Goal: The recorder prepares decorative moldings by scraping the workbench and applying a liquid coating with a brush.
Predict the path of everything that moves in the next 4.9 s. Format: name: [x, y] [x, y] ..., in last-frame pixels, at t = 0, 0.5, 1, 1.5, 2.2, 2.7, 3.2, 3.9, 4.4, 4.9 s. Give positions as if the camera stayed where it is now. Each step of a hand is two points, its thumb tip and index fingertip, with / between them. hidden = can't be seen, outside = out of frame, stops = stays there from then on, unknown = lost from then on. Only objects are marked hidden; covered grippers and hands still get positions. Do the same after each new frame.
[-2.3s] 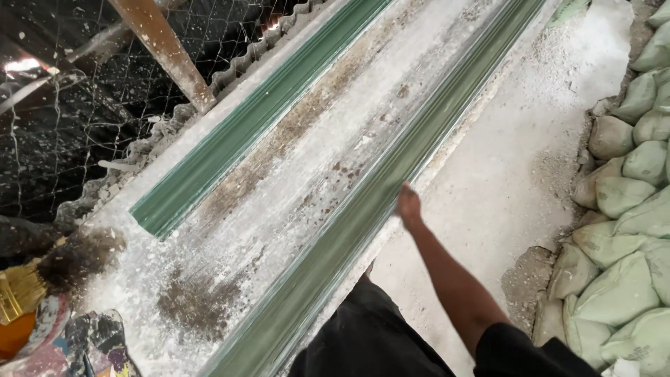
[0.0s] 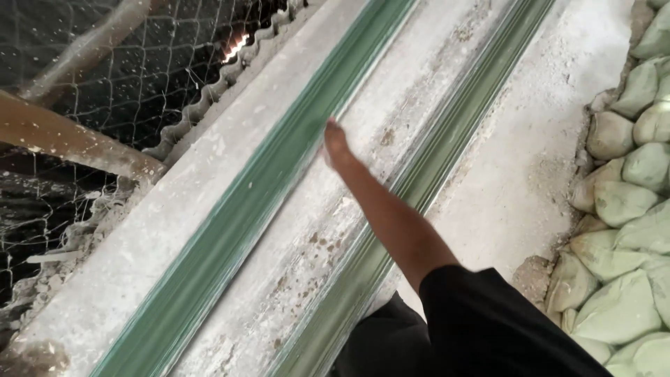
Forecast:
dark green molding: [274, 168] [301, 190] [291, 184] [253, 203] [256, 201] [248, 229] stops
right hand: [333, 124]/[328, 127] [324, 190]/[329, 193] [339, 175]/[343, 174] [319, 160]/[321, 173] [239, 219]/[239, 213] [234, 210]/[243, 205] [126, 313]/[147, 304] outside outside outside

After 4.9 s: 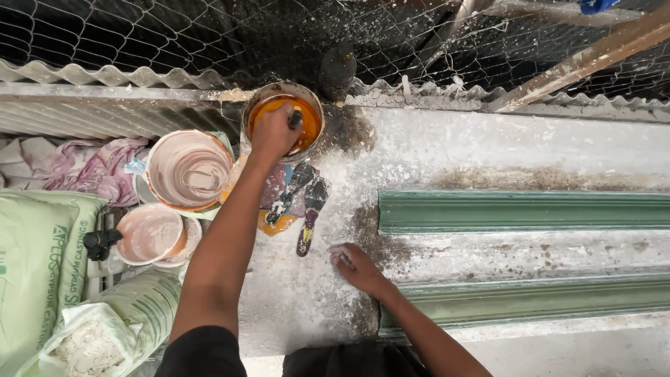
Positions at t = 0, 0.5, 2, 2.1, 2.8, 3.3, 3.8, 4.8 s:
wooden-handled paintbrush: [294, 120] [284, 111] [617, 357] outside outside outside outside outside
left hand: [299, 122]/[292, 116] [287, 123]/[287, 114] [520, 338]/[540, 339] [588, 356]/[613, 345] outside outside outside outside
right hand: [337, 257]/[330, 252] [338, 256]/[330, 253] [494, 340]/[485, 329] [509, 346]/[498, 334] [625, 361]/[611, 349] outside/[665, 320] outside outside

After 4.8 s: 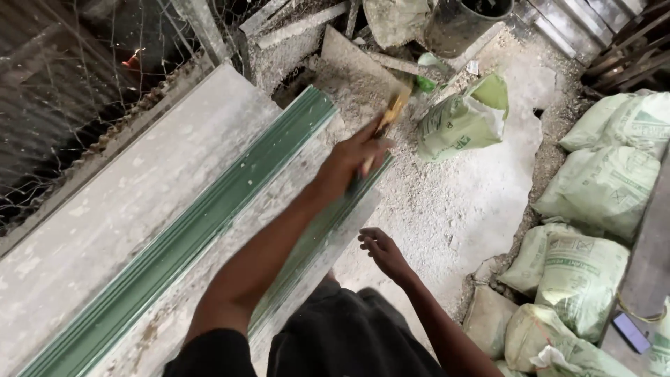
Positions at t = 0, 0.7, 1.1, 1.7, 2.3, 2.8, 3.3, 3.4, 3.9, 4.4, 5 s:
wooden-handled paintbrush: [383, 126] [244, 114] [170, 225] outside outside outside outside outside outside outside outside
left hand: [380, 154]/[381, 125] [266, 116]/[265, 99] [198, 234]/[187, 225] outside outside outside outside outside unknown
right hand: [365, 236]/[361, 230] [380, 205]/[371, 203] [338, 216]/[328, 214] [194, 370]/[183, 362] outside outside unknown

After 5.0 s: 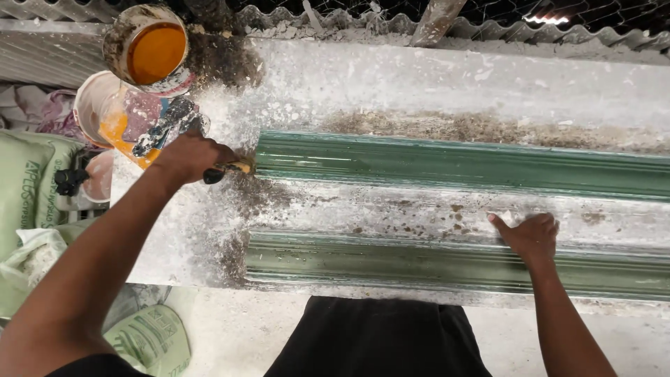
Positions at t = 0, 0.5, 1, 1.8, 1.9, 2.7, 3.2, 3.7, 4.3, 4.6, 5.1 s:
wooden-handled paintbrush: [230, 169] [409, 179] [537, 175] outside outside outside outside outside outside outside outside
left hand: [231, 168]/[243, 162] [408, 182]/[398, 174] [530, 183]/[517, 171] outside outside outside outside outside outside outside outside
right hand: [492, 214]/[545, 214] [493, 217]/[543, 219] [462, 217]/[493, 209] outside outside outside outside outside outside outside outside

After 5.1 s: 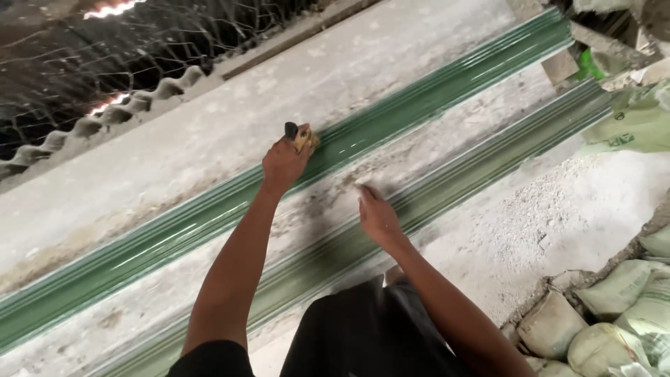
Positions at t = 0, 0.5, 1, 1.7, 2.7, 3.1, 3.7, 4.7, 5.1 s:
wooden-handled paintbrush: [301, 138] [213, 161] [51, 219] outside outside outside [204, 150] [443, 83] [508, 37]
left hand: [308, 141]/[292, 146] [225, 170]/[205, 170] [60, 229]/[57, 227] outside outside outside [213, 152]/[218, 170] [447, 86]/[440, 96] [512, 43]/[501, 49]
right hand: [360, 199]/[359, 181] [290, 237]/[296, 231] [142, 286]/[144, 267] [36, 301]/[90, 267] [50, 299]/[84, 271] [109, 276]/[115, 256] [336, 206]/[336, 191] [547, 136]/[535, 132] [612, 142]/[600, 137]

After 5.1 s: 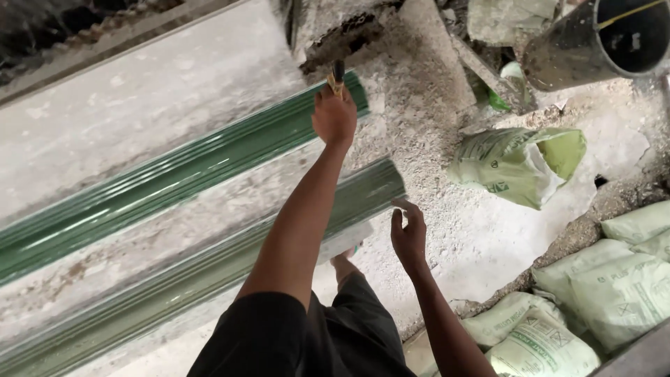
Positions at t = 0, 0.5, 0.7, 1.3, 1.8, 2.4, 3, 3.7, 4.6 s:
wooden-handled paintbrush: [337, 82] [422, 130] [388, 174] [294, 211] [187, 231] [20, 310] outside outside outside
left hand: [340, 89]/[332, 92] [432, 147]/[411, 146] [386, 183]/[382, 177] [289, 218]/[277, 211] [176, 246]/[176, 223] [18, 328]/[26, 298] outside outside outside
right hand: [396, 211]/[391, 203] [413, 218]/[407, 211] [408, 221]/[400, 214] [338, 243]/[336, 232] [233, 312]/[235, 296] outside/[134, 368] outside outside outside

